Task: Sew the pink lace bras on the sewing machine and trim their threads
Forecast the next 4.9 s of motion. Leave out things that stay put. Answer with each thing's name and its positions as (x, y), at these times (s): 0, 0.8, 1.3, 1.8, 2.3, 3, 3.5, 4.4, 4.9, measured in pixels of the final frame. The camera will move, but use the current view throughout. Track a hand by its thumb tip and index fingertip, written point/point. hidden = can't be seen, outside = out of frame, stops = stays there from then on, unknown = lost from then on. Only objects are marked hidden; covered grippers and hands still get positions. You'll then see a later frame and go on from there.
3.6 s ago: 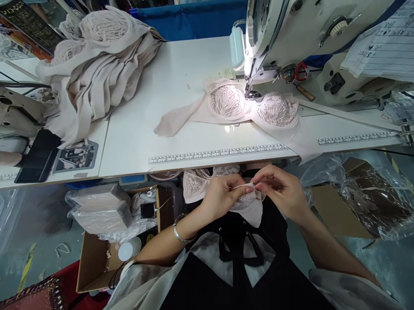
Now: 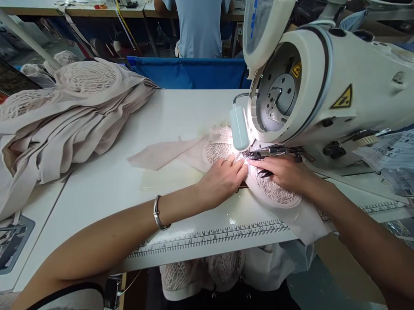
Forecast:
pink lace bra: (246, 172) (243, 169) (244, 166) (244, 170) (239, 169) (231, 163) (227, 154) (224, 150) (222, 147)
thread snips: (265, 173) (264, 176) (265, 168) (264, 175) (260, 176) (264, 182) stops
left hand: (235, 172)/(241, 170) (231, 163)/(235, 167) (254, 189)/(244, 174) (237, 173)/(245, 164) (231, 163)/(240, 166) (242, 172)/(244, 178) (236, 169)/(243, 174) (237, 168)/(240, 172) (241, 175)/(239, 161)
right hand: (272, 171)/(246, 162) (267, 171)/(250, 166) (266, 169)/(260, 167) (270, 170)/(249, 163) (270, 173)/(248, 163) (269, 169)/(248, 172) (264, 169)/(246, 170) (262, 169)/(248, 171) (258, 171)/(253, 176)

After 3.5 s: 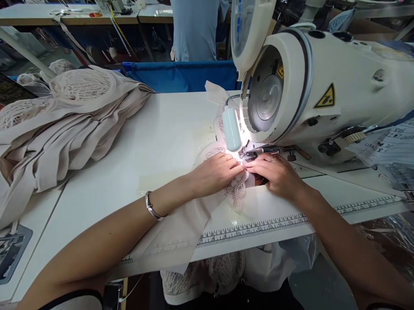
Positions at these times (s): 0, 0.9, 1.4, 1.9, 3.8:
pink lace bra: (223, 155) (221, 151) (218, 149) (214, 150) (206, 136)
pink lace bra: (55, 96) (55, 96) (55, 96) (55, 96) outside
thread snips: (261, 181) (262, 182) (263, 183) (267, 185) (280, 210)
left hand: (232, 170)/(240, 174) (233, 168)/(237, 173) (237, 175)/(235, 161) (239, 180)/(243, 177) (20, 111)/(6, 109)
right hand: (261, 169)/(243, 170) (258, 169)/(245, 172) (255, 171)/(249, 176) (258, 173)/(252, 181) (280, 207)/(264, 209)

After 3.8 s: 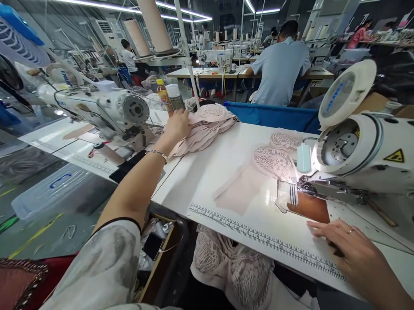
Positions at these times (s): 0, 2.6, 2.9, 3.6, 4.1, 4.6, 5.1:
pink lace bra: (197, 117) (268, 232) (277, 242) (321, 243) (313, 242) (308, 243) (309, 244)
thread snips: (335, 247) (277, 241) (288, 241) (340, 221) (317, 204) (307, 207) (301, 209)
left hand: (193, 120)/(189, 118) (265, 195)/(254, 212) (267, 190)/(264, 188) (301, 239)/(316, 219) (298, 213)/(297, 195) (301, 220)/(298, 200) (303, 220)/(300, 195)
right hand: (336, 246)/(316, 237) (268, 234)/(278, 250) (277, 234)/(294, 257) (331, 210)/(345, 226) (309, 201)/(312, 207) (308, 201)/(303, 201) (306, 204)/(297, 196)

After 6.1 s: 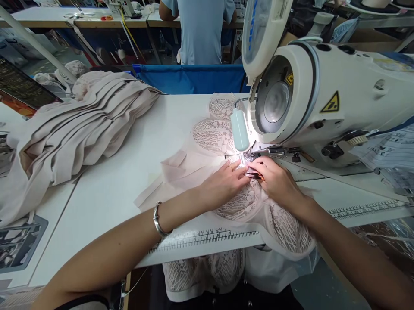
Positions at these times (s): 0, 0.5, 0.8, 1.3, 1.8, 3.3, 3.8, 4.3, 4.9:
pink lace bra: (212, 133) (212, 133) (212, 133) (212, 133) (212, 133) (212, 133) (212, 133) (212, 133) (160, 105)
pink lace bra: (260, 207) (253, 200) (252, 206) (252, 195) (252, 189) (253, 181) (253, 178) (252, 175) (252, 172)
thread snips: (254, 176) (264, 178) (268, 200) (265, 185) (262, 179) (267, 180) (267, 178) (273, 170) (237, 201)
left hand: (239, 180)/(246, 182) (244, 183)/(241, 177) (249, 192)/(256, 180) (249, 188)/(250, 178) (251, 192)/(247, 175) (251, 188)/(248, 171) (250, 182)/(246, 170) (236, 160)/(238, 154) (115, 74)/(152, 78)
right hand: (262, 172)/(247, 166) (260, 176)/(258, 176) (261, 192)/(268, 201) (266, 180)/(251, 168) (268, 176)/(248, 165) (273, 175)/(251, 169) (272, 172)/(251, 168) (268, 167)/(263, 159) (224, 192)/(224, 211)

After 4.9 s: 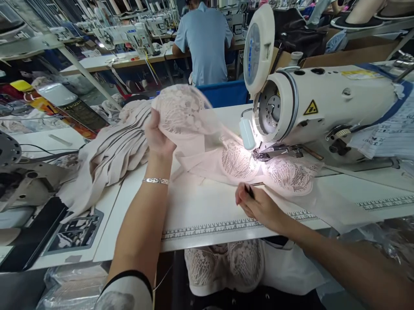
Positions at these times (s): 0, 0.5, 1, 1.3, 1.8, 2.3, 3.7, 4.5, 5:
pink lace bra: (184, 121) (177, 125) (170, 191) (218, 257) outside outside outside outside outside
thread snips: (249, 192) (216, 145) (259, 172) (258, 242) (296, 303) (299, 295) (314, 297) outside (296, 294)
left hand: (155, 103)/(178, 101) (135, 98)/(170, 98) (117, 184)/(163, 168) (214, 274)/(212, 295) (250, 291)/(247, 293) outside (254, 302)/(219, 294) (289, 309)/(284, 294) (267, 283)/(267, 284)
right hand: (237, 184)/(238, 201) (219, 130)/(218, 137) (237, 169)/(232, 191) (234, 243)/(251, 252) (275, 305)/outside outside outside/(311, 309) (284, 300)/outside (291, 269)/(277, 271)

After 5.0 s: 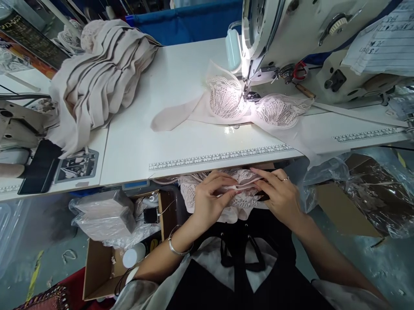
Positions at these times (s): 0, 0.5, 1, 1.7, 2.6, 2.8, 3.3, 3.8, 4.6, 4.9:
pink lace bra: (242, 191) (243, 199) (246, 195) (252, 211) (255, 203) (257, 203) (258, 203) (262, 204) (257, 202) (255, 200)
thread snips: (263, 196) (296, 198) (293, 185) (271, 194) (290, 190) (294, 190) (293, 188) (289, 191) (278, 187) (283, 197)
left hand: (240, 187)/(240, 187) (229, 186)/(225, 184) (223, 180)/(221, 180) (259, 204)/(249, 207) (251, 194)/(239, 205) (249, 195)/(239, 206) (249, 194)/(238, 206) (268, 196)/(264, 195) (267, 188)/(261, 195) (262, 182)/(258, 187)
right hand: (262, 183)/(251, 186) (274, 199)/(275, 205) (272, 178)/(274, 180) (251, 198)/(256, 201) (269, 190)/(274, 194) (270, 188)/(281, 195) (270, 186)/(283, 192) (264, 189)/(272, 189) (258, 185)/(262, 185) (279, 182)/(274, 183)

